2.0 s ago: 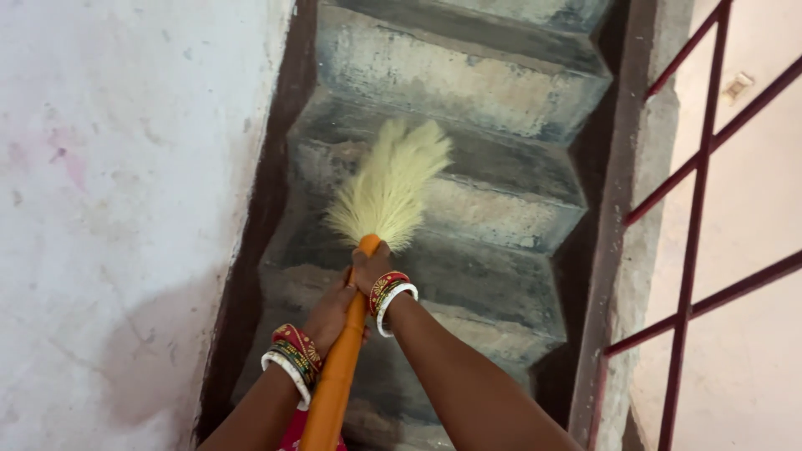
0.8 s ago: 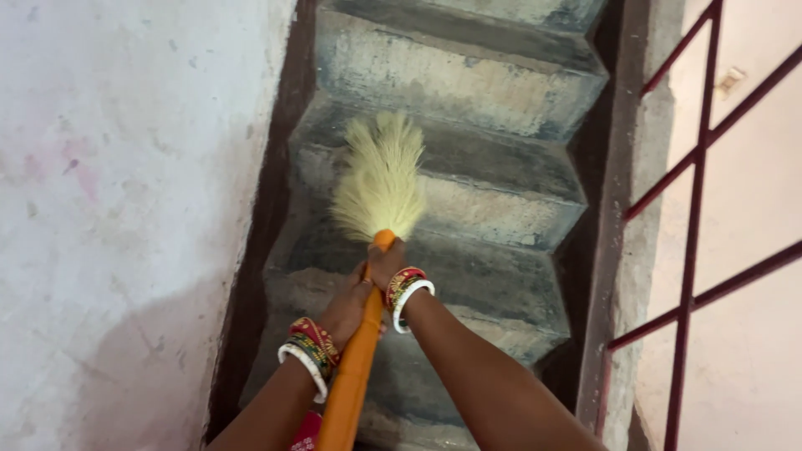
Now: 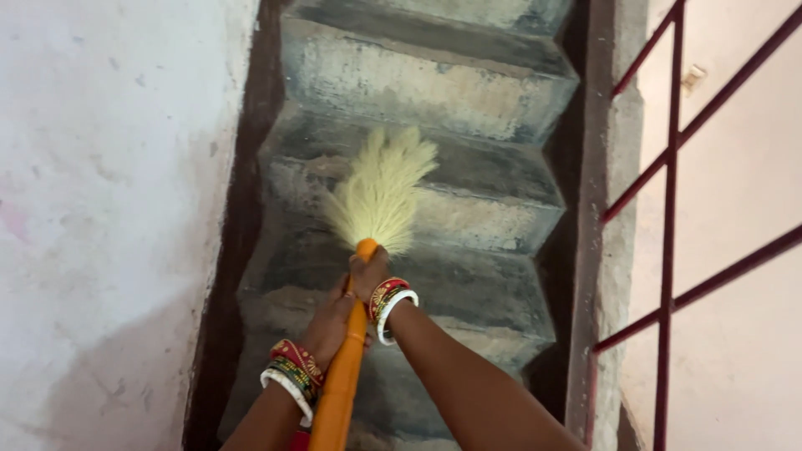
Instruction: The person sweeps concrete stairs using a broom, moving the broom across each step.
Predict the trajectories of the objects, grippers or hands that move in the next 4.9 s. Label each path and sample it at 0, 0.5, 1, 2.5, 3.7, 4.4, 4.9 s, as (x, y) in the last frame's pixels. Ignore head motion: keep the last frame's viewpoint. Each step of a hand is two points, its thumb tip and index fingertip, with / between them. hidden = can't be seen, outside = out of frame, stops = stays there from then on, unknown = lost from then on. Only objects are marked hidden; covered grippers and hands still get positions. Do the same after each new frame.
broom with orange handle and pale yellow bristles: (366, 249) (440, 256) (394, 250) (366, 250) (502, 260) (519, 254) (554, 267)
left hand: (348, 292)/(359, 274) (423, 291)/(432, 275) (374, 289)/(383, 273) (351, 292)/(357, 275) (485, 294)/(493, 282) (503, 288)/(508, 274) (543, 295)/(547, 281)
right hand: (355, 253)/(371, 248) (431, 260)/(448, 258) (383, 255)/(401, 252) (356, 255)/(379, 246) (491, 264)/(510, 264) (508, 261)/(530, 260) (544, 271)/(563, 273)

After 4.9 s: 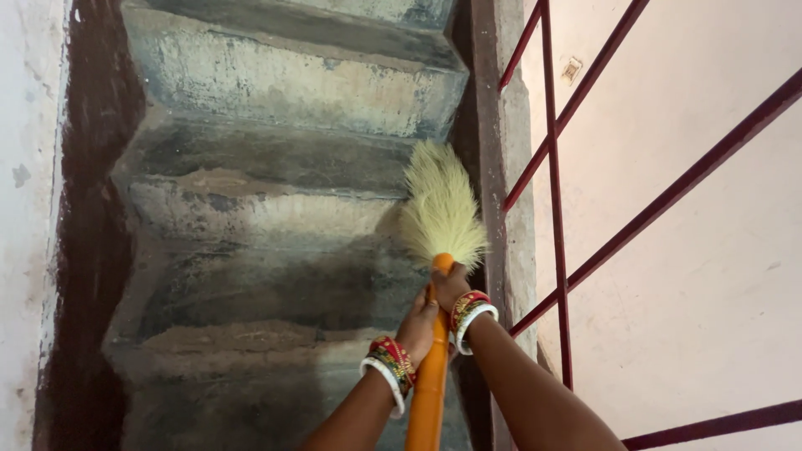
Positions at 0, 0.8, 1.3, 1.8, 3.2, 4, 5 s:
broom with orange handle and pale yellow bristles: (442, 263) (393, 274) (447, 280) (329, 271) (128, 280) (131, 294) (195, 291)
left hand: (433, 297)/(436, 280) (382, 317)/(385, 300) (437, 319)/(438, 302) (316, 319)/(323, 297) (115, 338)/(116, 306) (116, 353)/(126, 323) (181, 342)/(190, 315)
right hand: (435, 268)/(453, 264) (384, 280)/(406, 272) (440, 284)/(460, 281) (321, 276)/(339, 267) (127, 287)/(153, 270) (126, 301)/(145, 291) (191, 297)/(215, 288)

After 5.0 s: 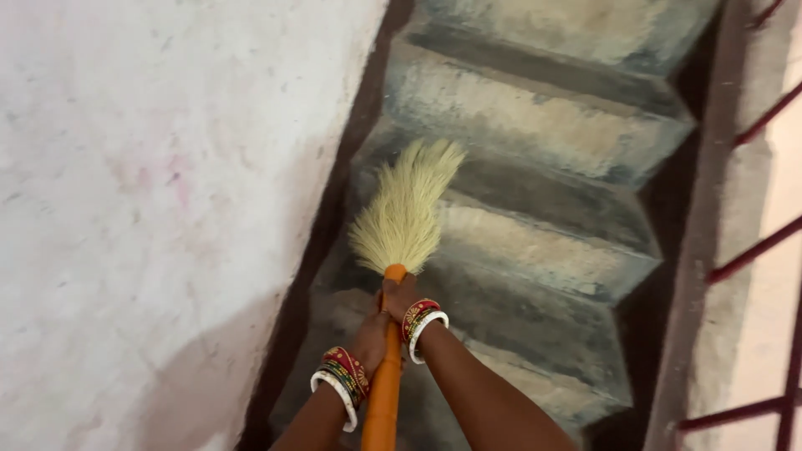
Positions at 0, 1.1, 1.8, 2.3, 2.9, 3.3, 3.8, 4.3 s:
broom with orange handle and pale yellow bristles: (395, 274) (409, 274) (290, 347) (354, 388) (360, 412) (420, 437) (436, 436) (442, 430)
left hand: (384, 309)/(390, 291) (395, 326)/(400, 306) (263, 413)/(272, 383) (324, 426)/(329, 399) (328, 450)/(333, 424) outside/(392, 443) outside/(406, 442) outside/(410, 438)
right hand: (388, 279)/(402, 278) (403, 279)/(413, 278) (281, 359)/(291, 343) (348, 391)/(354, 387) (353, 417)/(362, 409) (411, 438)/(421, 437) (425, 433)/(432, 437) (431, 428)/(438, 425)

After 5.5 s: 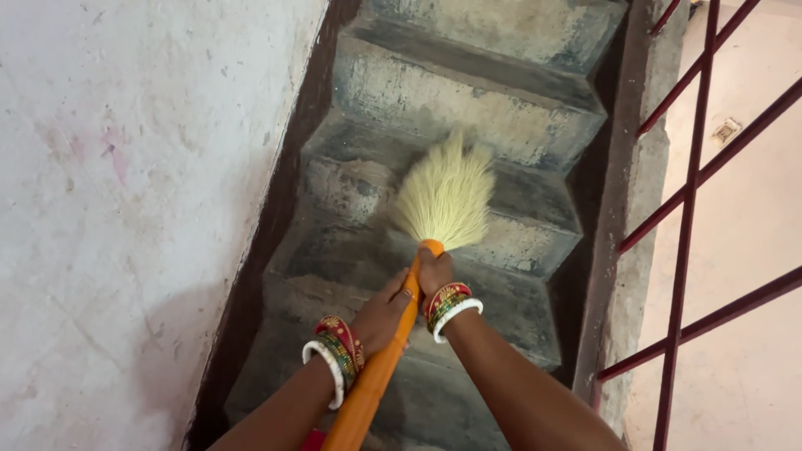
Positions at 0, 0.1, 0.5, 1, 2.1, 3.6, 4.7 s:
broom with orange handle and pale yellow bristles: (431, 249) (426, 254) (407, 252) (423, 231) (361, 236) (385, 187) (391, 235)
left hand: (410, 290)/(410, 271) (405, 292)/(407, 276) (387, 302)/(387, 282) (422, 271)/(424, 256) (355, 293)/(345, 265) (401, 224)/(378, 206) (403, 284)/(415, 284)
right hand: (423, 248)/(422, 257) (418, 250)/(420, 263) (397, 249)/(397, 259) (414, 238)/(418, 244) (353, 228)/(352, 242) (403, 285)/(400, 259) (386, 247)/(403, 224)

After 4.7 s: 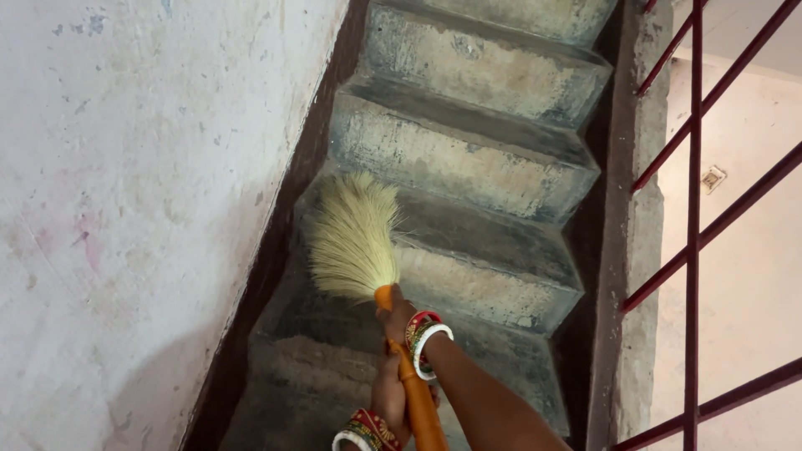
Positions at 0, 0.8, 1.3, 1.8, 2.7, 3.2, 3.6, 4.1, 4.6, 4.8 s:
broom with orange handle and pale yellow bristles: (385, 297) (472, 328) (445, 307) (493, 323) (468, 334) (481, 342) (460, 336) (472, 347) (478, 306) (483, 306)
left hand: (397, 352)/(410, 350) (474, 375)/(471, 363) (455, 368)/(452, 361) (507, 384)/(491, 367) (480, 384)/(461, 373) (489, 368)/(482, 360) (488, 353)/(494, 360) (465, 343)/(482, 362) (461, 289)/(480, 319) (470, 283)/(484, 315)
right hand: (379, 309)/(397, 284) (468, 329)/(474, 326) (441, 312)/(447, 305) (487, 329)/(498, 324) (466, 349)/(471, 336) (482, 361)/(478, 343) (458, 332)/(472, 327) (469, 384)/(471, 370) (478, 299)/(484, 297) (484, 295)/(489, 298)

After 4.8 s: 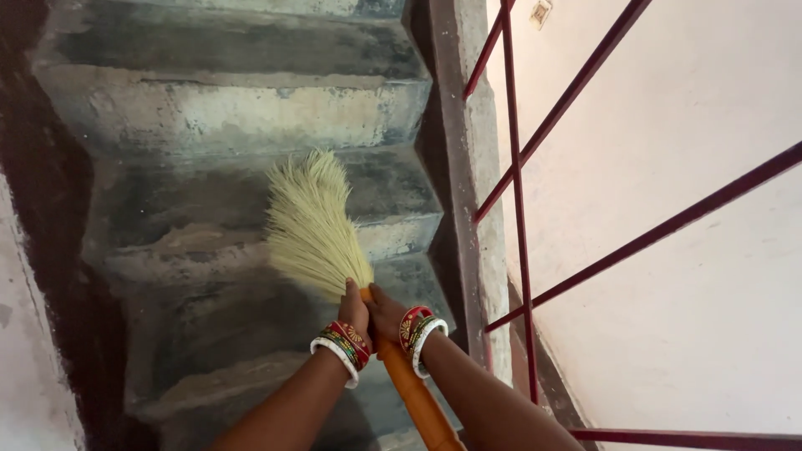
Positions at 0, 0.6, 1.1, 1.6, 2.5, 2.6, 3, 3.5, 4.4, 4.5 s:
broom with orange handle and pale yellow bristles: (366, 297) (330, 305) (367, 298) (331, 309) (327, 311) (348, 307) (426, 297) (379, 305) (414, 313) (423, 311)
left hand: (345, 278)/(370, 292) (311, 291)/(324, 299) (358, 272)/(372, 290) (319, 285)/(331, 295) (309, 297)/(329, 303) (332, 289)/(353, 297) (416, 283)/(427, 301) (379, 292)/(383, 301) (423, 298)/(418, 314) (434, 296)/(428, 311)
right hand: (364, 300)/(370, 284) (330, 346)/(334, 298) (369, 346)/(362, 317) (337, 355)/(322, 316) (330, 356)/(329, 321) (352, 353)/(346, 330) (429, 346)/(429, 328) (380, 334)/(382, 315) (435, 339)/(426, 320) (439, 339)/(432, 319)

